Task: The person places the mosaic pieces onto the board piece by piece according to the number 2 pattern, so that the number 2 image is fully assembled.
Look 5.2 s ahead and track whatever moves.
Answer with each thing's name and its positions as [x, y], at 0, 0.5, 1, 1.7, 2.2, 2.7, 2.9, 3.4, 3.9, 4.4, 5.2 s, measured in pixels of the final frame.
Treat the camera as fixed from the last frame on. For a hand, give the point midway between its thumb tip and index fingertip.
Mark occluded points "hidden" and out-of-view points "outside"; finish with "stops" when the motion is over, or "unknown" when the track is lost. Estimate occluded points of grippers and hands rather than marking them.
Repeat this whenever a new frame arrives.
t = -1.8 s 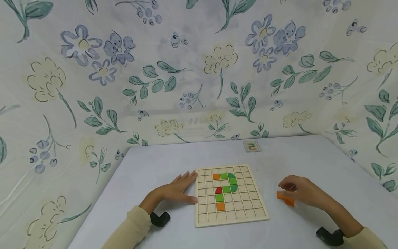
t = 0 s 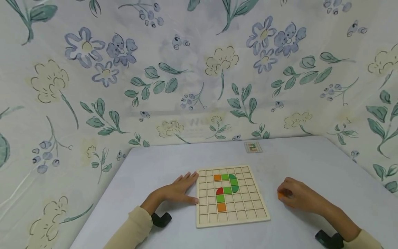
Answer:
orange square mosaic tile: [281, 196] [280, 194] [279, 193] [273, 193] [261, 191] [249, 192] [245, 194] [236, 197] [231, 201] [230, 204] [229, 206]
right hand: [267, 195] [267, 194] [266, 194] [259, 192] [248, 190] [236, 192] [232, 194] [224, 198] [219, 202] [217, 203] [217, 205]

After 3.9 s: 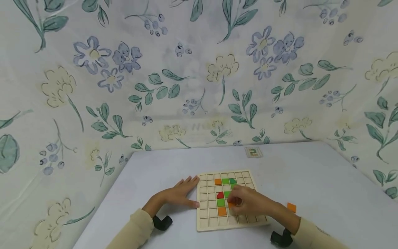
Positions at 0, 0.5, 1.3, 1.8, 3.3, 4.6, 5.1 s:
right hand: [219, 206] [217, 208] [217, 209] [217, 210] [228, 200] [273, 197] [279, 205]

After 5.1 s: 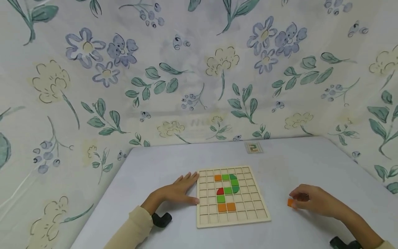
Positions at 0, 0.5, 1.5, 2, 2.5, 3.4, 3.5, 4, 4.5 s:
orange square mosaic tile: [292, 203] [292, 203] [292, 204] [293, 202] [291, 202] [290, 199] [289, 199] [287, 199] [281, 199]
right hand: [279, 200] [279, 204] [278, 205] [279, 203] [278, 203] [275, 199] [275, 198] [272, 200] [267, 199]

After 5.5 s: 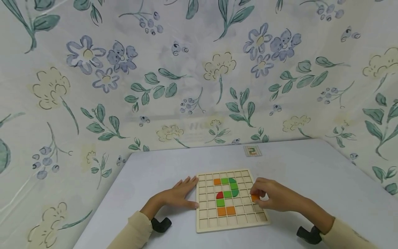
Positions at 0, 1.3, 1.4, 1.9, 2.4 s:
orange square mosaic tile: [256, 198] [240, 207] stops
right hand: [243, 198] [226, 208] stops

